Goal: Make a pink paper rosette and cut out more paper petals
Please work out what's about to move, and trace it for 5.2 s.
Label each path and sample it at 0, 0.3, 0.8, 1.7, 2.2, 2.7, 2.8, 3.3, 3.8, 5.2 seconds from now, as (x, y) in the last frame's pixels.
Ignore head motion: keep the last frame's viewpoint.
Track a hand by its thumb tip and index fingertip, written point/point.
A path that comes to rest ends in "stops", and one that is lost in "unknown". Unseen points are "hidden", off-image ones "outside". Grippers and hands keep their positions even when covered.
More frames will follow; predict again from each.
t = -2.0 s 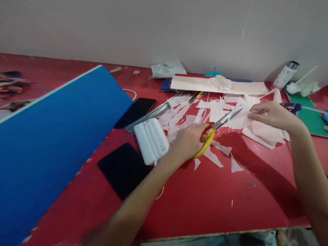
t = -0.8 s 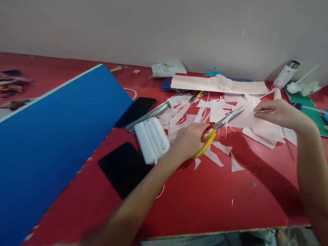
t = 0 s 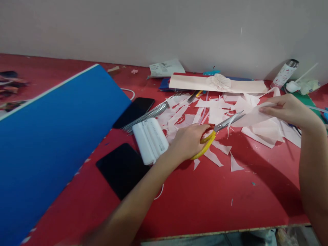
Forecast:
yellow-handled scissors: (215, 130) (215, 130) (215, 131) (209, 125) (212, 129) (215, 128) stops
pink paper petal: (253, 117) (253, 119) (253, 120) (231, 109) (240, 104) (246, 97) stops
left hand: (210, 136)/(210, 131) (212, 136)/(211, 129) (211, 138)/(211, 132) (206, 142)/(211, 141) (208, 143)/(211, 142) (206, 140)/(211, 131) (206, 139)/(211, 131) (207, 138)/(210, 132) (207, 136)/(210, 132) (209, 135)/(209, 131)
right hand: (259, 110)/(260, 113) (257, 113)/(260, 117) (257, 114)/(258, 118) (251, 91)/(239, 104) (243, 100)/(243, 101) (247, 97)/(246, 96) (248, 97)/(246, 96) (247, 97)/(247, 97) stops

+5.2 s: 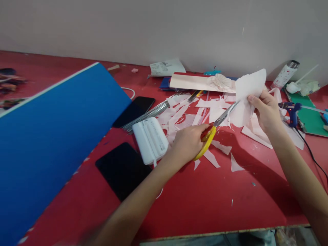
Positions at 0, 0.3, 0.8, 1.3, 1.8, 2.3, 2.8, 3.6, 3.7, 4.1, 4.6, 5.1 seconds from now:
pink paper petal: (247, 96) (247, 95) (246, 97) (247, 95) (248, 95) (249, 95) (245, 97) (242, 98) (243, 98) (244, 99) (243, 101) (243, 102)
left hand: (210, 135)/(210, 131) (209, 134)/(209, 131) (207, 133)/(209, 125) (207, 134)/(209, 127) (204, 132)/(209, 124) (206, 130)/(208, 124) (209, 130)/(208, 124) (208, 129)/(208, 128) stops
right hand: (248, 97)/(249, 99) (249, 97)/(249, 98) (246, 100)/(246, 99) (247, 100)/(248, 100) (247, 100)/(248, 99) (247, 100)/(248, 100) (244, 103)/(245, 102) (243, 103)/(243, 101) (243, 103)/(243, 101) (242, 104)/(241, 103) (239, 106)/(239, 109) (240, 106)/(239, 109)

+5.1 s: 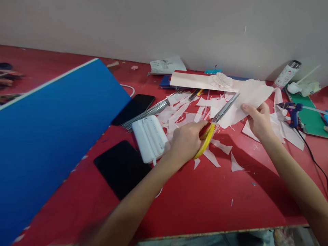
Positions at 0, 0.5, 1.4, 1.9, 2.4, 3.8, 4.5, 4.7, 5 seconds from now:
pink paper petal: (244, 101) (243, 102) (239, 105) (239, 105) (241, 106) (239, 108) stops
right hand: (241, 105)/(241, 109) (239, 107)/(240, 110) (238, 107)/(237, 103) (239, 107)/(236, 102) (237, 109)/(235, 107) (236, 110)/(234, 110) stops

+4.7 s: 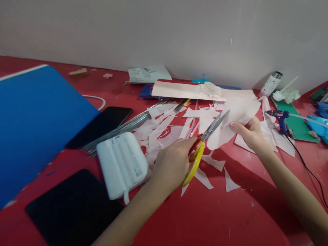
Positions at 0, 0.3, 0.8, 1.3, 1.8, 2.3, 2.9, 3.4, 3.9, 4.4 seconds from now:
pink paper petal: (232, 121) (232, 121) (232, 122) (232, 122) (230, 123) (229, 123) (227, 126) stops
left hand: (194, 151)/(199, 143) (195, 151)/(199, 148) (195, 153)/(200, 146) (194, 152)/(199, 147) (195, 152)/(199, 150) (197, 151)/(199, 148) stops
right hand: (230, 123)/(227, 124) (230, 123)/(227, 123) (229, 123)/(226, 125) (229, 125)/(229, 126) (227, 127)/(233, 134) (226, 126)/(223, 126) (223, 128)/(220, 127) (226, 127)/(224, 126) (226, 129)/(230, 133) (226, 129)/(229, 132)

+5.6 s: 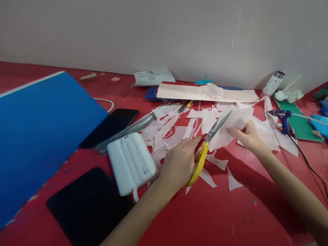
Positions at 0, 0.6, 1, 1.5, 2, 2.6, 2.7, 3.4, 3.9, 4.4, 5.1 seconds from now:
pink paper petal: (229, 126) (228, 126) (228, 127) (228, 127) (228, 127) (228, 127) (229, 127) (231, 127) (231, 127) (234, 126) (235, 128)
left hand: (199, 152)/(203, 148) (197, 150)/(200, 153) (198, 150)/(201, 148) (198, 151)/(200, 151) (198, 150)/(201, 151) (198, 149)/(201, 148) (198, 149)/(201, 148) (199, 151)/(203, 146) (199, 150)/(202, 148) (199, 150)/(201, 147) (198, 147)/(201, 140)
right hand: (228, 129)/(231, 133) (228, 129)/(230, 132) (227, 130)/(228, 132) (227, 130)/(230, 134) (228, 131)/(230, 134) (228, 131)/(230, 133) (229, 131)/(231, 132) (231, 130)/(234, 132) (232, 130)/(235, 131) (235, 129)/(237, 130) (234, 131)/(240, 133)

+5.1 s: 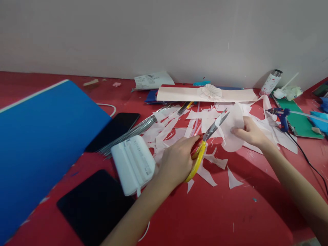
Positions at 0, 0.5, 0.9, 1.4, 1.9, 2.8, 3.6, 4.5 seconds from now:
yellow-handled scissors: (204, 139) (205, 139) (204, 138) (204, 140) (205, 141) (202, 139) (206, 143) (196, 132)
pink paper petal: (232, 127) (233, 127) (235, 127) (233, 127) (227, 129) (226, 126) (234, 119) (234, 118)
left hand: (197, 147)/(201, 140) (197, 147)/(201, 142) (196, 148)/(199, 144) (195, 151)/(200, 136) (196, 153)/(203, 136) (193, 151)/(200, 135) (199, 151)/(204, 137) (194, 145)/(191, 139)
right hand: (232, 131)/(237, 132) (232, 131)/(239, 132) (234, 130)/(238, 131) (234, 131)/(237, 132) (227, 132)/(226, 132) (228, 127)/(228, 128) (234, 122)/(234, 123) (237, 119)/(237, 121)

